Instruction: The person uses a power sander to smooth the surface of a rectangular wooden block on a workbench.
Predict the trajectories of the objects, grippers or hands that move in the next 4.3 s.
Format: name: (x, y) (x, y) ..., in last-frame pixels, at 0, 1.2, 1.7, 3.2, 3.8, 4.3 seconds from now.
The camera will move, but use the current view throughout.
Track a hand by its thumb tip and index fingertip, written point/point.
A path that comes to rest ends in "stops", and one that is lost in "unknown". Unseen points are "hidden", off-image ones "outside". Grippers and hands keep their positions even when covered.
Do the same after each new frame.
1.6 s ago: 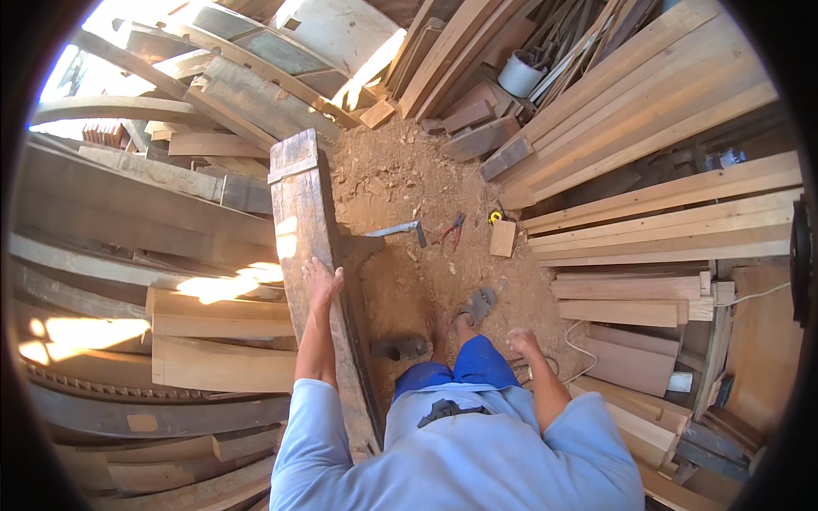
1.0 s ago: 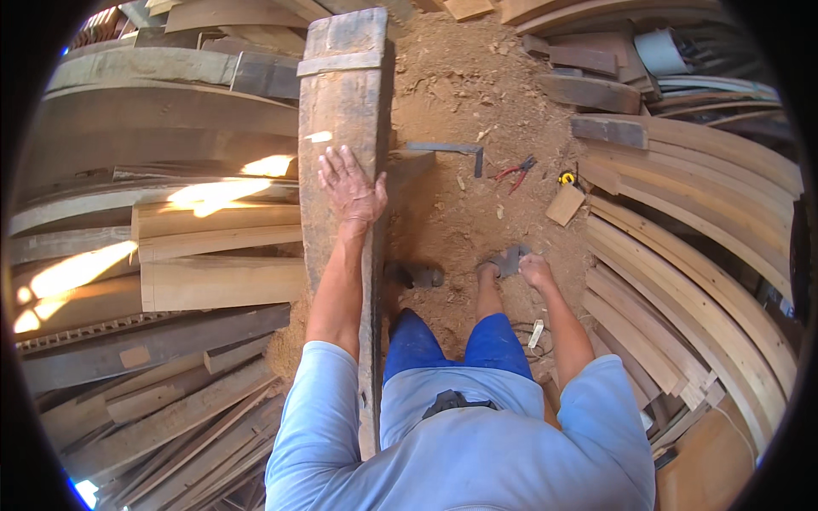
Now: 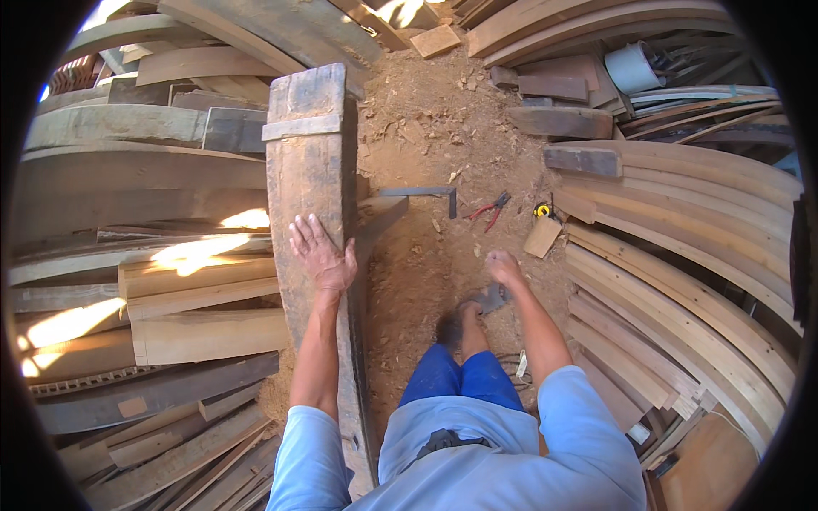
metal try square: (428, 192) (462, 215) (379, 265) (338, 417) stops
left hand: (349, 241)/(309, 215) (343, 244)/(305, 215) (362, 280)/(340, 261) (348, 435)/(336, 438) (361, 374)/(328, 355) (352, 372)/(317, 350)
right hand: (488, 260)/(489, 263) (486, 232)/(482, 237) (422, 307)/(416, 303) (382, 391)/(388, 385) (447, 379)/(447, 382) (461, 399)/(460, 399)

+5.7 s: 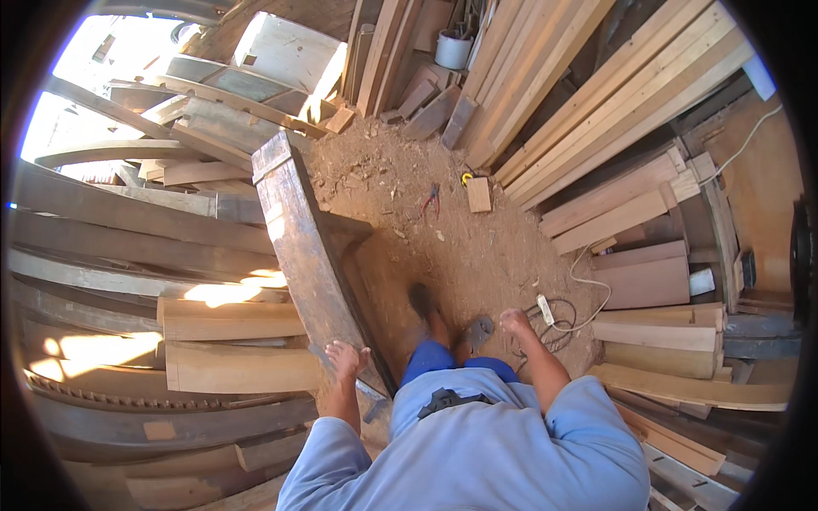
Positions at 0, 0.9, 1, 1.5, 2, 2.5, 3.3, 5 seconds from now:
rectangular wooden block: (478, 194) (478, 194) (478, 194) (478, 194) (479, 195) (477, 226) (397, 212) (277, 189)
left hand: (369, 349)/(333, 340) (352, 289)/(327, 292) (354, 266)/(325, 266) (328, 258)/(299, 242) (319, 253)/(295, 235) (320, 255)/(296, 236) (331, 248)/(303, 236) (293, 193)/(276, 177)
right hand: (499, 322)/(501, 322) (504, 302)/(504, 307) (517, 292)/(515, 297) (508, 228)/(511, 228) (485, 191)/(483, 178) (484, 227)/(488, 222) (414, 224)/(413, 225) (452, 305)/(460, 312)

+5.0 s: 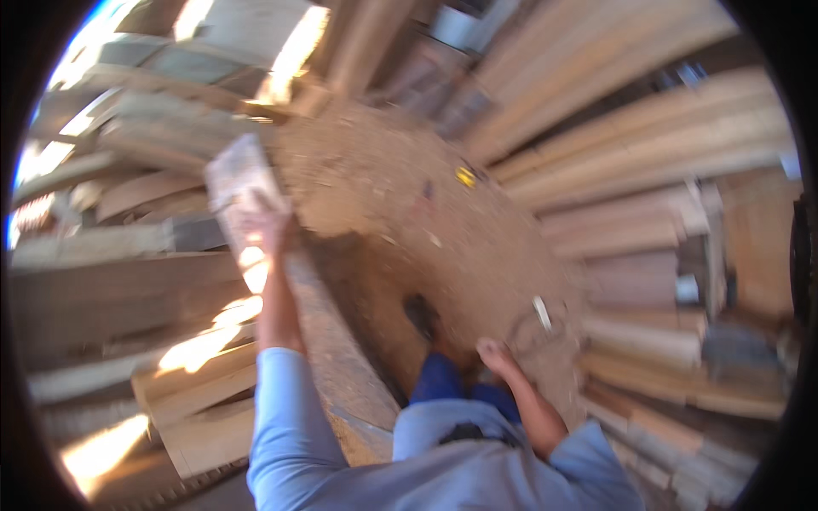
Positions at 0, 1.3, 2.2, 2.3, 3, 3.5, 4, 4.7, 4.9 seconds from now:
rectangular wooden block: (259, 204) hidden hidden hidden hidden hidden (281, 204) stops
grey power router with wooden fence: (513, 413) (513, 413) (501, 408) (503, 407) (552, 422) (571, 381) (477, 326) (385, 215) (374, 199)
left hand: (280, 208)/(258, 189) (441, 404)/(441, 380) (492, 388)/(504, 369) (497, 382)/(509, 365) (500, 393)/(506, 376) (578, 395)/(589, 347) (486, 355)/(471, 282) (278, 236)/(274, 230) (282, 212)/(275, 208)
right hand: (477, 344)/(483, 349) (489, 433)/(488, 434) (480, 420)/(478, 417) (488, 417)/(486, 413) (545, 429)/(544, 427) (564, 429)/(570, 414) (491, 386)/(492, 372) (401, 284)/(401, 268) (386, 274)/(386, 257)

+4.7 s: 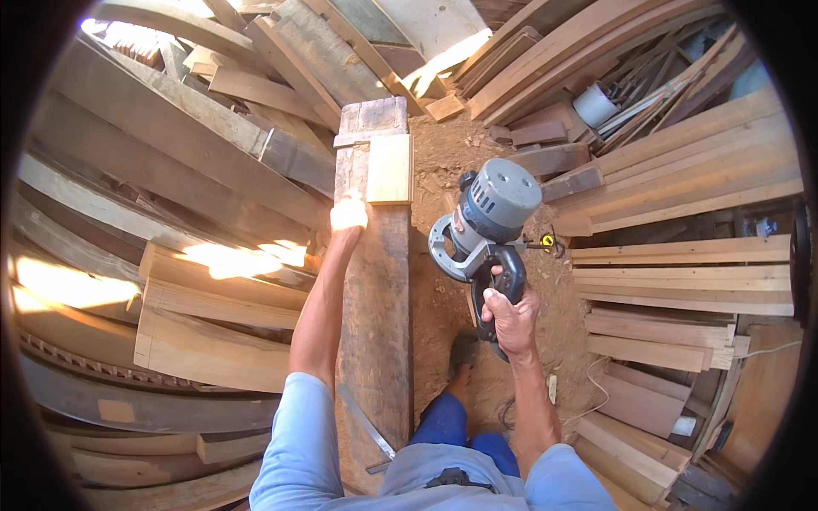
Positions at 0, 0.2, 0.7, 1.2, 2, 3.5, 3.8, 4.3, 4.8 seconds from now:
rectangular wooden block: (389, 169) (391, 168) (394, 166) (393, 162) (391, 160) (395, 168) (401, 163) (376, 154) (373, 157)
grey power router with wooden fence: (487, 224) (481, 205) (452, 205) (441, 213) (443, 192) (518, 297) (525, 297) (518, 294) (509, 291)
left hand: (361, 200)/(359, 193) (377, 179)/(369, 172) (390, 181)/(371, 177) (387, 179)/(383, 181) (385, 177)/(385, 178) (371, 179)/(358, 173) (412, 172)/(362, 146) (379, 160)/(378, 153) (379, 163)/(375, 155)
right hand: (489, 291)/(495, 275) (478, 275)/(484, 260) (430, 274)/(438, 262) (407, 281)/(414, 273) (408, 258)/(415, 249) (517, 323)/(519, 315) (527, 318)/(529, 311) (524, 307)/(526, 304) (515, 305)/(517, 301)

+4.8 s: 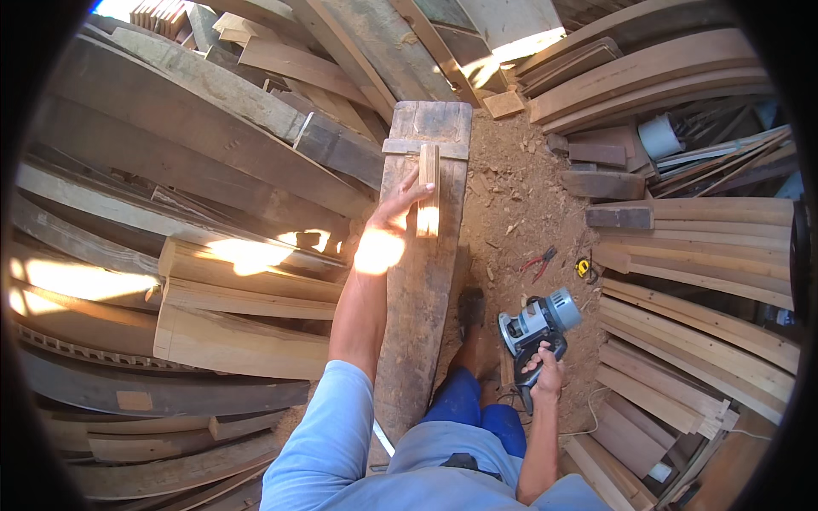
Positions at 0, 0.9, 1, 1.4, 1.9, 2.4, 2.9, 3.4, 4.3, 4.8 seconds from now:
rectangular wooden block: (428, 190) (435, 203) (435, 209) (427, 207) (434, 261) (438, 296) (435, 285) (406, 278) (430, 287) (416, 293)
grey power router with wooden fence: (538, 326) (541, 323) (541, 324) (542, 321) (542, 316) (537, 324) (538, 323) (545, 321) (571, 350) (590, 369)
left hand: (432, 188)/(426, 168) (440, 207)/(435, 192) (443, 210)/(445, 204) (430, 252)/(425, 228) (414, 291)/(416, 266) (417, 324)/(413, 296) (413, 317)/(412, 286) (419, 326)/(406, 284) (444, 327)/(418, 281) (481, 392)/(478, 388)
right hand: (542, 349)/(544, 343) (546, 344)/(546, 340) (546, 344)/(547, 341) (550, 339)/(550, 338) (549, 334)/(549, 332) (544, 339)/(544, 340) (547, 334)/(548, 341) (554, 335)/(553, 338) (577, 360)/(576, 368) (596, 379)/(594, 387)

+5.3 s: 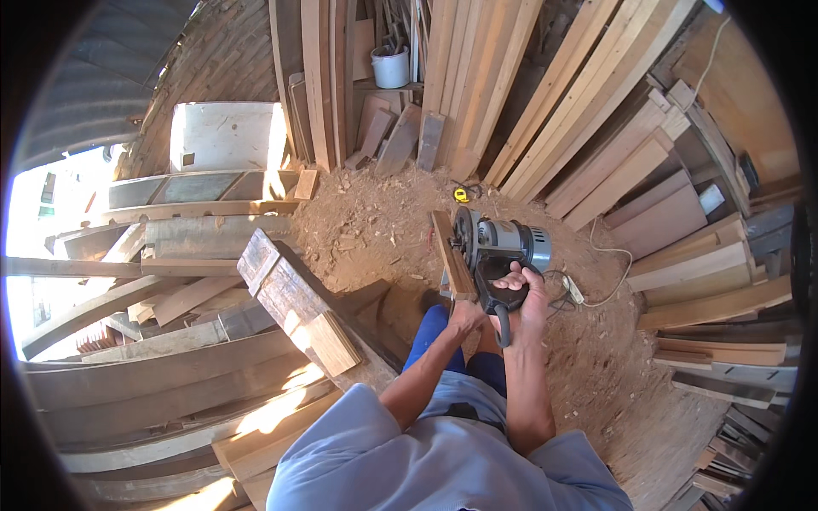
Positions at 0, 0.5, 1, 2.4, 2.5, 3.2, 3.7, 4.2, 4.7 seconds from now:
grey power router with wooden fence: (498, 247) (503, 280) (507, 321) (454, 456) (456, 454) (457, 445) (454, 443) stops
left hand: (495, 297)/(492, 293) (518, 330)/(521, 325) (514, 372)/(517, 354) (414, 440)/(427, 416) (415, 440)/(429, 416) (418, 438)/(435, 410) (416, 439)/(432, 408) (414, 438)/(431, 403) (413, 440)/(429, 402)
right hand: (525, 268)/(519, 264) (530, 301)/(527, 306) (512, 384)/(506, 365) (497, 475)/(497, 446) (499, 470)/(501, 443) (500, 453)/(503, 430) (501, 449)/(502, 432) (501, 456)/(502, 428) (502, 437)/(504, 423)

